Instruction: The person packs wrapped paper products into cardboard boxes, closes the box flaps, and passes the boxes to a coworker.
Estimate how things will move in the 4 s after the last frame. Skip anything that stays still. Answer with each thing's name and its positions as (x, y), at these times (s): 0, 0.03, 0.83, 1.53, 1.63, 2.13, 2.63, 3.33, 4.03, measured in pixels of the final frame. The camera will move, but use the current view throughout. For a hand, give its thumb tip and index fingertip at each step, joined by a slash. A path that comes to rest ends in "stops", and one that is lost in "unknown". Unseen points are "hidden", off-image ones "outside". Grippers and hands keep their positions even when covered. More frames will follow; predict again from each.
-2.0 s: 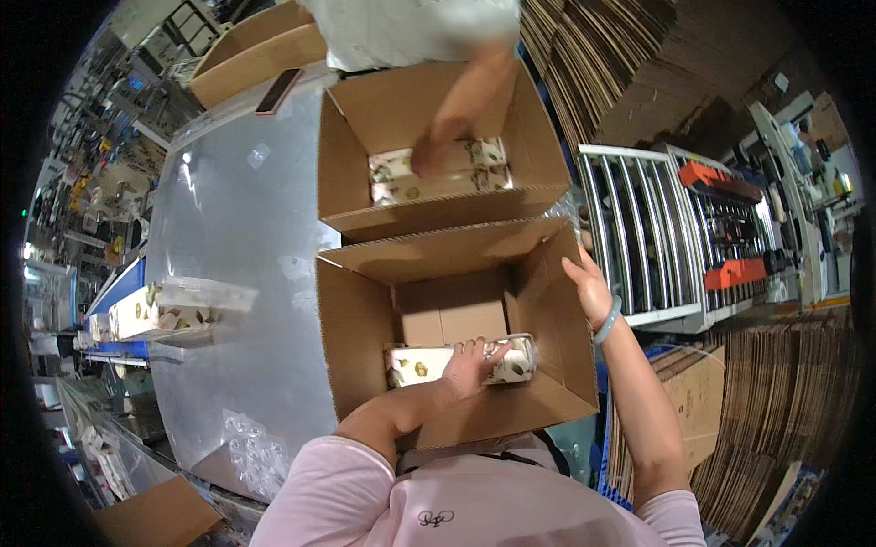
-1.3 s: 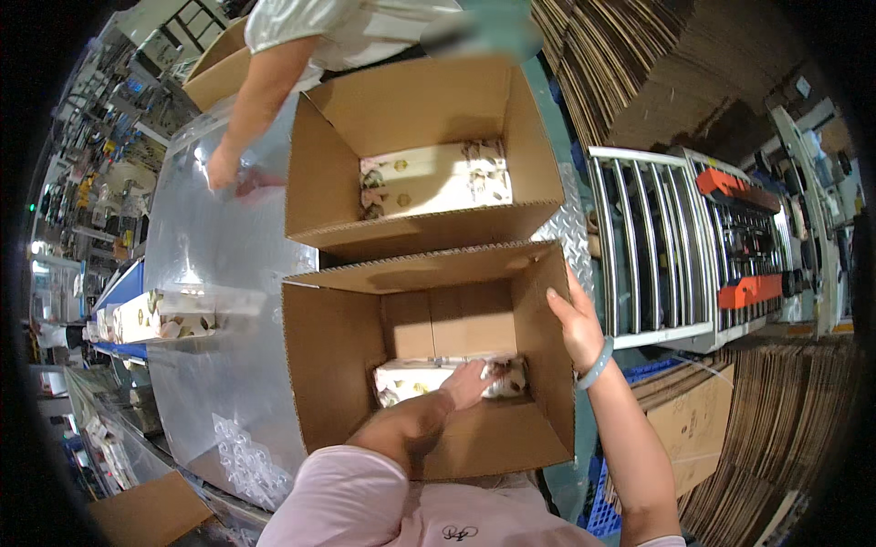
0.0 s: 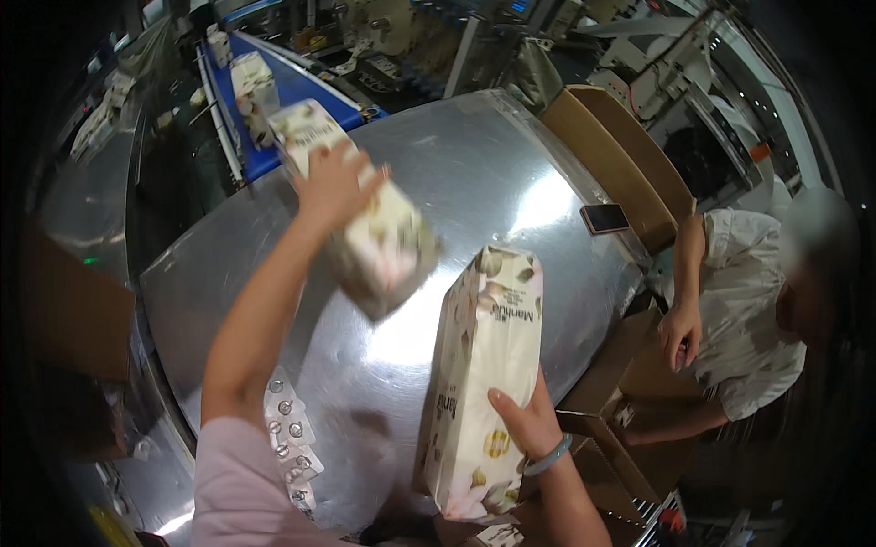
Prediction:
floral tissue pack: (486, 383) (489, 377) outside (504, 494) stops
floral tissue pack: (356, 208) (370, 227) outside (532, 468) (523, 468) stops
small clear plastic hook: hidden hidden hidden hidden hidden hidden hidden (221, 359) (510, 527)
left hand: (384, 185)/(366, 168) (395, 209)/(380, 188) outside (520, 478)/(524, 468) (501, 469)/(498, 459) (550, 514)/(563, 492) (259, 385)/(251, 382) (210, 354)/(211, 345) (512, 531)/(514, 526)
right hand: (492, 394)/(511, 355) (493, 387)/(511, 350) outside (478, 510)/(476, 511) (503, 495)/(507, 494) (528, 478)/(512, 479) (565, 497)/(556, 492) (539, 489)/(529, 482) (510, 538)/(520, 523)

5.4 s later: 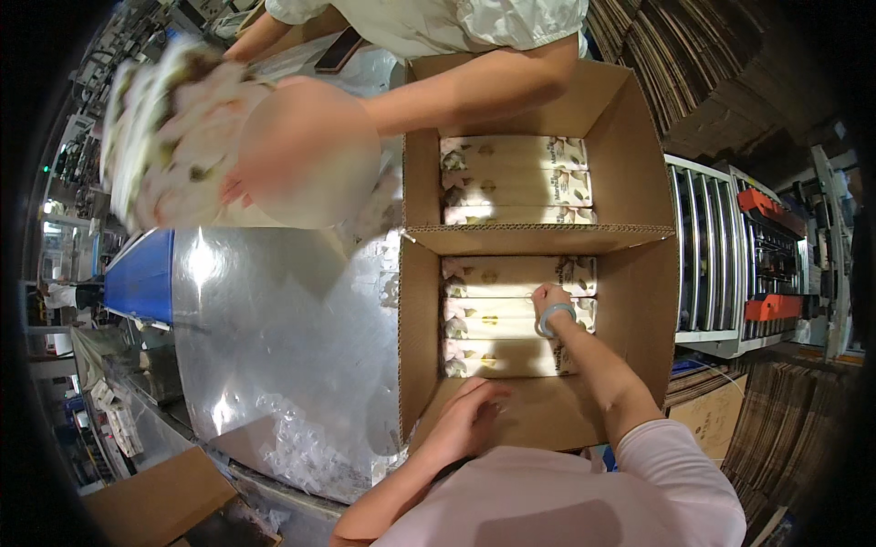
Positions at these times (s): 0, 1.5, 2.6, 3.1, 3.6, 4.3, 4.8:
left hand: (498, 409)/(506, 395) (486, 393)/(478, 363) (505, 405)/(486, 400) (484, 390)/(473, 390) (481, 394)/(471, 390) (475, 394)/(471, 386) (477, 388)/(479, 378)
right hand: (538, 294)/(540, 296) (495, 303)/(502, 302) (471, 378)/(466, 364) (462, 382)/(453, 367) (463, 383)/(448, 371) (462, 386)/(449, 377) (475, 371)/(473, 316)

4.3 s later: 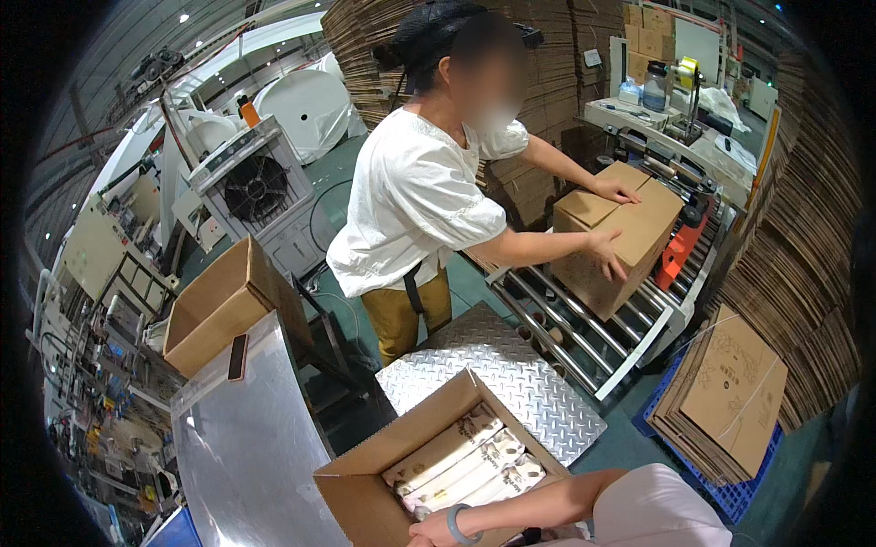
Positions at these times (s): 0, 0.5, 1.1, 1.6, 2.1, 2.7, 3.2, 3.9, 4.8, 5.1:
floral tissue pack: hidden hidden (145, 539) (145, 539) (145, 539) outside outside outside (302, 521) (292, 510)
floral tissue pack: hidden hidden hidden hidden hidden hidden hidden outside (257, 546) (246, 522)
left hand: (443, 544)/(436, 540) (429, 539)/(427, 532) (250, 537)/(222, 529) outside outside (214, 529)/(203, 525) (254, 529)/(249, 531) (198, 528)/(191, 527) outside outside/(238, 539)
right hand: (434, 543)/(424, 543) (404, 529)/(380, 499) (625, 293)/(635, 253) (707, 220)/(688, 210) (685, 181)/(668, 154) (642, 21)/(575, 7) unknown

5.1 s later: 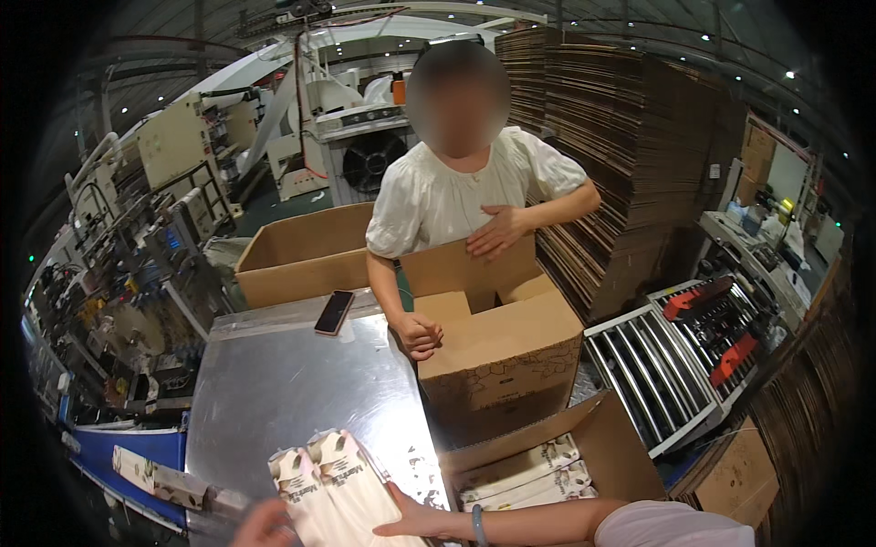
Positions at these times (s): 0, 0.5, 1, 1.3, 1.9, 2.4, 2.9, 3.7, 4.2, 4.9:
brown cardboard box: (547, 465) (547, 465) (547, 465) (547, 465) (547, 465) (547, 465) (547, 465) (547, 465) (547, 465) (529, 488)
floral tissue pack: (363, 495) (357, 486) (387, 507) (393, 507) (661, 443) outside (541, 532) stops
floral tissue pack: (309, 503) (309, 503) (331, 526) (332, 521) (602, 441) (569, 513) (535, 512) (530, 505) (539, 506) (539, 506)
floral tissue pack: (159, 479) (190, 490) (268, 534) (276, 532) (545, 427) (545, 464) (522, 478) (520, 462) stops
left hand: (284, 534)/(281, 512) (200, 479)/(194, 482) (273, 535)/(277, 524) outside/(287, 540) (442, 504)/(436, 457) (542, 461)/(523, 451) (560, 523)/(569, 471) (539, 526)/(554, 480) (316, 543)/(327, 524) (513, 518)/(462, 493)
right hand: (374, 528)/(386, 483) (377, 537)/(385, 491) (376, 522)/(382, 497) (399, 536)/(401, 494) (651, 543)/(616, 532) (696, 483)/(685, 460) (595, 495)/(592, 451) (591, 499)/(573, 453) (720, 369)/(701, 364) (626, 502)/(618, 453)

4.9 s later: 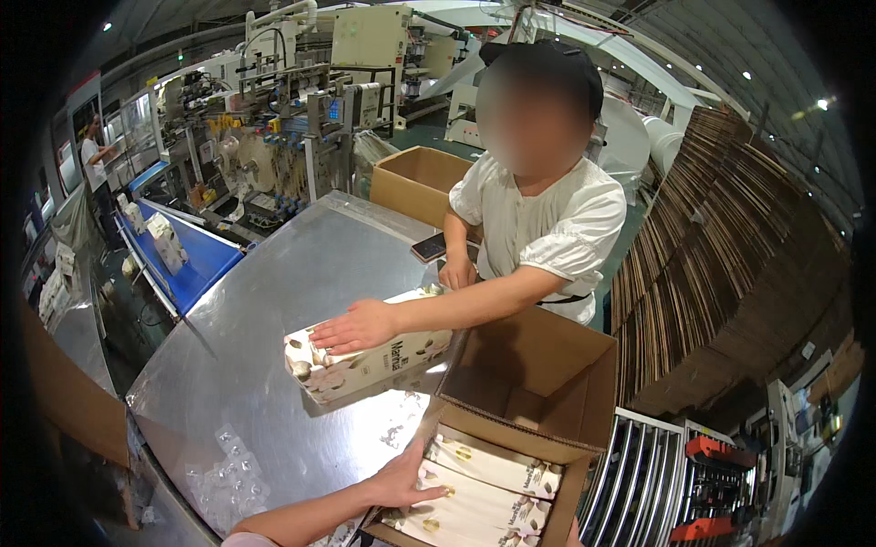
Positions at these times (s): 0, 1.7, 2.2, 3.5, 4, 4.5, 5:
left hand: (447, 490)/(428, 440) (447, 502)/(459, 485) (444, 503)/(456, 487) (448, 507)/(463, 491) (444, 506)/(459, 490) (436, 501)/(452, 491) (435, 500)/(451, 490)
right hand: outside/(566, 514) (552, 503)/(552, 514) (548, 505)/(551, 515) (554, 506)/(560, 513) (550, 508)/(554, 515) (545, 508)/(544, 522) (533, 513)/(537, 522)

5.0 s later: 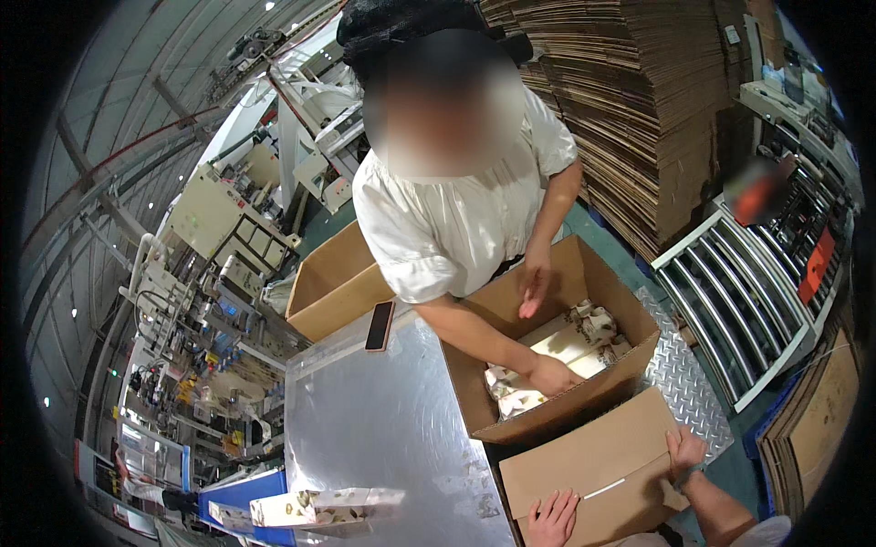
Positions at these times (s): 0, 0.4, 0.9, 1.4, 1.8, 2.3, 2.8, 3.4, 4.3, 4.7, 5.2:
brown cardboard box: (595, 476) (598, 476) (602, 476) (598, 485) (655, 432) (771, 250) (781, 215) (781, 215) hidden hidden hidden
brown cardboard box: (824, 427) (824, 427) (824, 427) (824, 427) (824, 427) (824, 427) (824, 427) (806, 428) (758, 464) (651, 511) (608, 513)
left hand: (574, 513)/(578, 496) (574, 512)/(577, 496) (577, 510)/(579, 493) (571, 515)/(573, 497) (567, 476)/(552, 472) (750, 267)/(726, 261) (698, 329)/(691, 338) (666, 445)/(656, 448) (709, 500)/(685, 456) (575, 479)/(486, 481) outside/(558, 510)
right hand: (668, 435)/(681, 435) (671, 435)/(681, 437) (674, 432)/(683, 431) (675, 435)/(676, 436) (710, 358)/(711, 373) (767, 228)/(764, 205) (821, 331)/(825, 322) (779, 474)/(790, 473) unknown

